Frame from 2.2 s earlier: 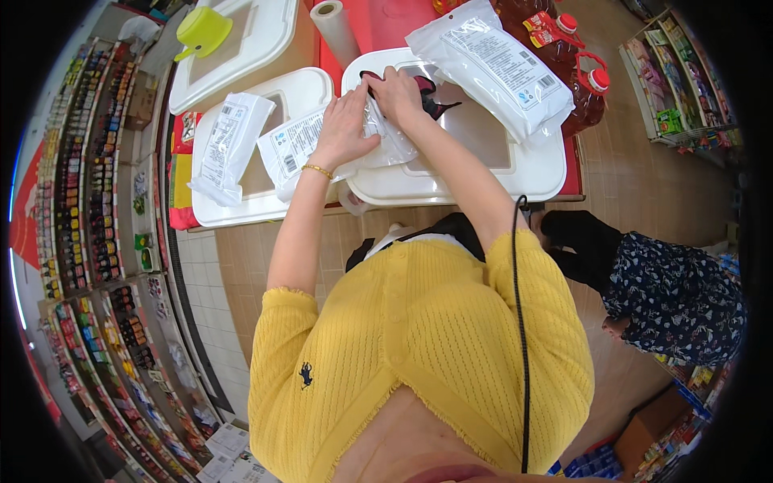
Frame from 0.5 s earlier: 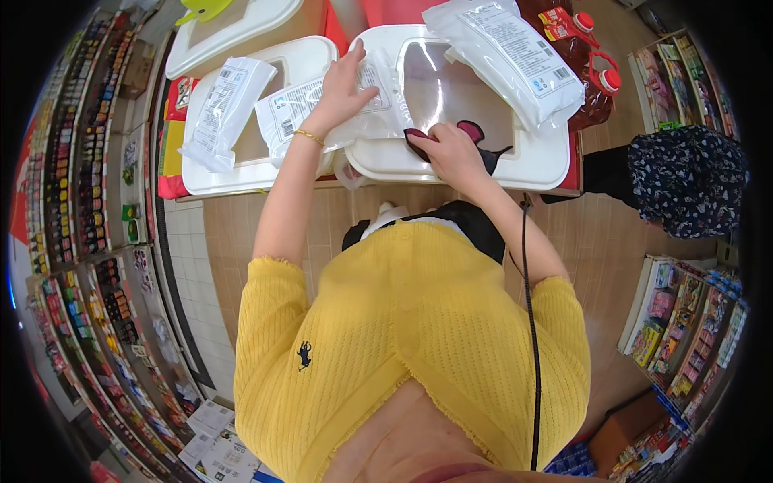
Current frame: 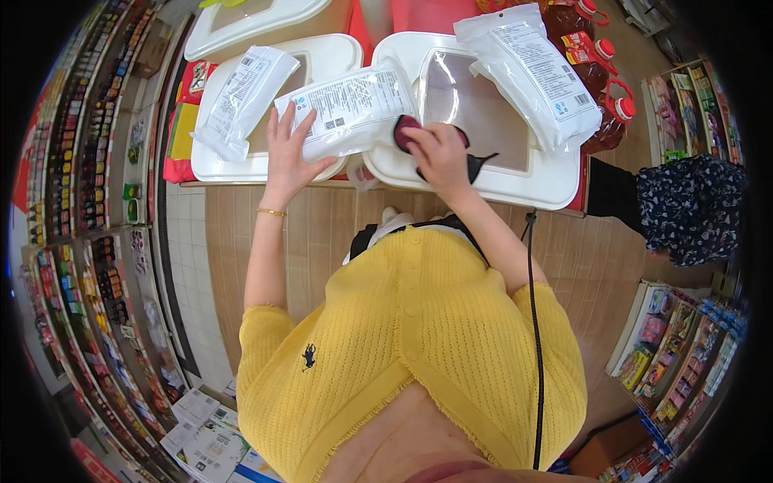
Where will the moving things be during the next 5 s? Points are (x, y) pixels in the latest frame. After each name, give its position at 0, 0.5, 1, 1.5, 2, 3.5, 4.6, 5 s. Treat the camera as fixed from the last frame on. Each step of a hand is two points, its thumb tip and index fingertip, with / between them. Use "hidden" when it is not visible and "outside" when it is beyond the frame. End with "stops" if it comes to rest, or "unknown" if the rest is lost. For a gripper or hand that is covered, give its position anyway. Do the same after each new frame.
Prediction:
black and maroon cloth: (432, 145) (472, 141) (425, 141) (447, 185) (473, 170) (603, 147) (530, 133) (572, 161)
pack of disposable plastic cups: (347, 111) (357, 104) (366, 91) (373, 99) (369, 102) (360, 100) stops
pack of disposable plastic cups: (535, 77) (535, 77) (535, 77) (535, 77) (535, 77) (518, 82) (493, 154) (485, 138)
left hand: (330, 158)/(316, 113) (326, 157)/(312, 118) (310, 146)/(285, 130) (307, 123)/(292, 115) (323, 127)/(285, 114) (508, 50)/(462, 60) (484, 129)/(457, 96) (468, 113)/(457, 93)
right hand: (414, 143)/(412, 132) (469, 122)/(470, 117) (423, 123)/(422, 113) (438, 167)/(439, 159) (446, 157)/(451, 153) (617, 135)/(618, 118) (532, 101)/(535, 100) (587, 129)/(589, 125)

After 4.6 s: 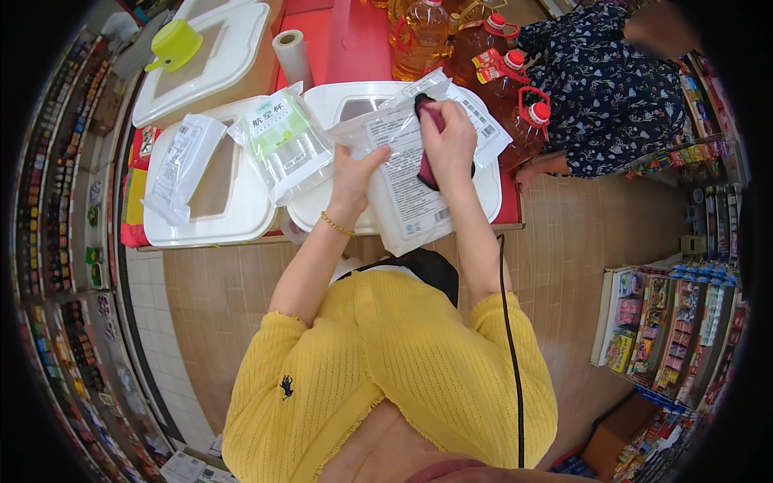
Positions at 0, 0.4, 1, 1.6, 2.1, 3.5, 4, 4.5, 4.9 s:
black and maroon cloth: (429, 142) (475, 158) (526, 172) (493, 130) (495, 138) (536, 174) (517, 194) (442, 224) (471, 237)
pack of disposable plastic cups: (405, 171) (396, 159) (456, 126) (458, 159) (458, 163) (446, 107) (440, 114) (453, 108) (358, 170)
left hand: (388, 149)/(365, 126) (372, 138)/(365, 124) (440, 103)/(420, 85) (440, 139)/(417, 106) (442, 144)/(417, 111) (404, 84)/(400, 79) (403, 90)/(402, 89) (390, 82)/(394, 86) (387, 90)/(377, 98)
right hand: (425, 114)/(428, 112) (483, 125)/(484, 121) (530, 144)/(536, 136) (482, 112)/(494, 101) (483, 111)/(492, 105) (556, 139)/(560, 130) (534, 160)/(539, 153) (462, 193)/(475, 185) (500, 204)/(509, 198)

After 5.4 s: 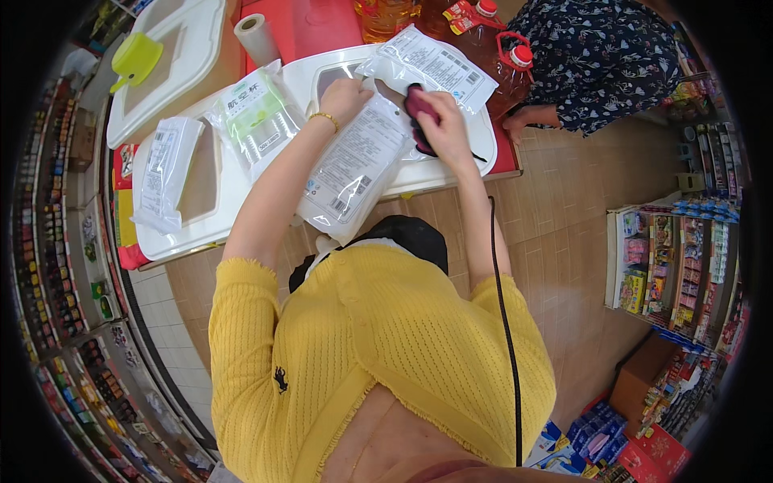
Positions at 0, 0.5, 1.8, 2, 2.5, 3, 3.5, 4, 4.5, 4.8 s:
black and maroon cloth: (422, 118) (441, 151) (437, 154) (443, 159) (454, 167) (464, 162) (453, 161) (451, 158) (463, 127) (278, 131)
pack of disposable plastic cups: (355, 163) (360, 168) (362, 169) (360, 169) (360, 167) (365, 119) stops
pack of disposable plastic cups: (167, 173) (167, 173) (167, 173) (167, 173) (167, 173) (167, 173) (174, 165) (170, 158) (164, 150) (271, 75)
left hand: (371, 95)/(359, 96) (369, 101)/(358, 104) (370, 104)/(358, 103) (370, 105)/(358, 104) (355, 101)/(345, 103) (275, 77)/(254, 49) (194, 164)/(160, 161) (183, 176)/(167, 175) (188, 173)/(183, 162) (297, 145)/(257, 114)
right hand: (422, 115)/(416, 97) (449, 164)/(433, 151) (436, 153)/(425, 144) (441, 145)/(431, 134) (466, 146)/(459, 133) (471, 137)/(469, 126) (464, 137)/(460, 124) (461, 137)/(458, 124) (483, 104)/(485, 94) (323, 140)/(292, 121)

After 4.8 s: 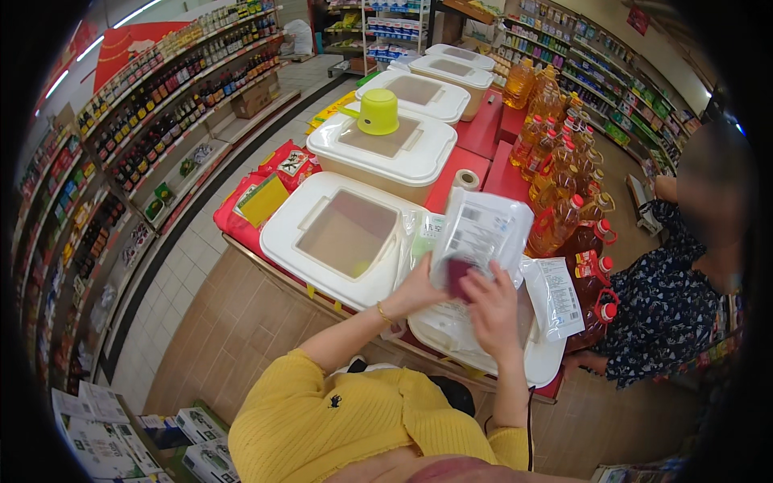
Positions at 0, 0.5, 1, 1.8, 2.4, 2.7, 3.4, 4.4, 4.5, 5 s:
black and maroon cloth: (459, 278) (533, 268) (498, 299) (518, 334) (505, 328) (507, 326) (520, 228) (539, 265) (539, 270) (532, 289)
pack of disposable plastic cups: (481, 242) (486, 295) (480, 274) (498, 251) (495, 239) (495, 230) (485, 236) (492, 236) (495, 233) (478, 229)
left hand: (452, 292)/(441, 250) (456, 325)/(455, 274) (462, 314)/(474, 296) (453, 269)/(466, 278) (448, 218)/(460, 210) (455, 204)/(462, 192) (459, 218)/(468, 207) (441, 201)/(459, 195) (435, 195)/(463, 190) (426, 180)/(436, 173)
right hand: (478, 304)/(474, 280) (536, 282)/(543, 259) (478, 305)/(513, 281) (552, 296)/(545, 283) (535, 294)/(531, 287) (533, 295)/(532, 290) (513, 221)/(523, 200) (567, 253)/(563, 234) (573, 259)/(564, 242) (569, 276)/(561, 262)

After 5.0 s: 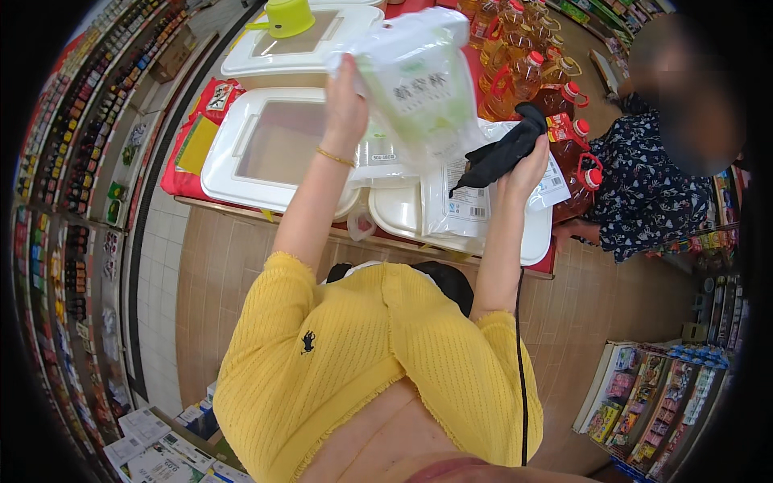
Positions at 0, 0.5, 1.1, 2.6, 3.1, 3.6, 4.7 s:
black and maroon cloth: (501, 152) (461, 204) (466, 174) (482, 143) (495, 121) (490, 120) (478, 128)
pack of disposable plastic cups: (417, 91) (414, 115) (379, 101) (388, 134) (426, 175) (430, 198) (454, 212)
left hand: (345, 56)/(357, 48) (331, 73)/(350, 68) (368, 123)/(387, 113) (363, 138)/(381, 134) (400, 178)/(411, 163) (397, 124)/(406, 117) (416, 126)/(430, 124)
right hand: (542, 135)/(529, 120) (466, 146)/(467, 112) (382, 214)/(373, 200) (501, 135)/(492, 129) (503, 114)/(504, 100) (485, 113)/(491, 100) (486, 145)/(483, 122)

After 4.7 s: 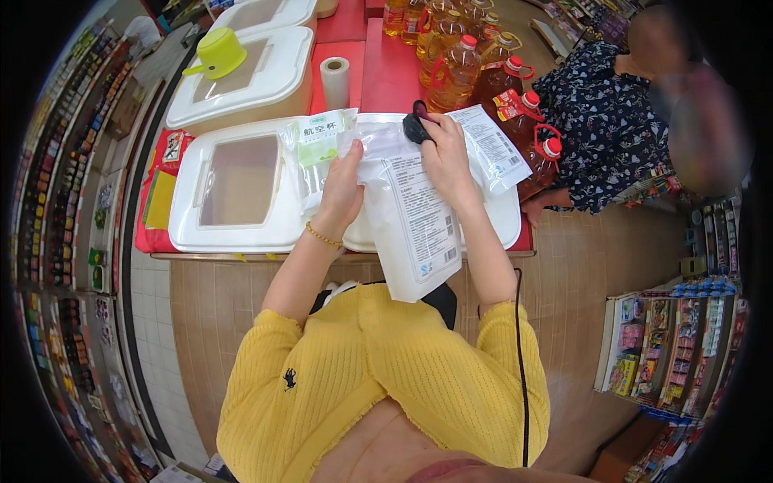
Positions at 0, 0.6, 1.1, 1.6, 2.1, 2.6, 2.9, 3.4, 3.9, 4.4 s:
black and maroon cloth: (418, 126) (399, 140) (384, 148) (426, 136) (409, 140) (460, 130) (449, 125) (436, 112) (478, 116) (402, 156)
left hand: (354, 140)/(369, 134) (359, 140)/(378, 135) (357, 150)/(381, 142) (350, 157)/(378, 146) (343, 157)/(377, 144) (337, 157)/(379, 143) (334, 156)/(375, 143) (360, 148)/(392, 147) (379, 166)/(395, 161) (380, 170)/(394, 159)
right hand: (429, 140)/(421, 118) (411, 159)/(404, 135) (405, 169)/(390, 147) (430, 159)/(424, 136) (420, 164)/(413, 141) (483, 129)/(468, 116) (460, 131)/(455, 113) (426, 125)/(435, 97) (463, 126)/(472, 109) (411, 175)/(400, 152)

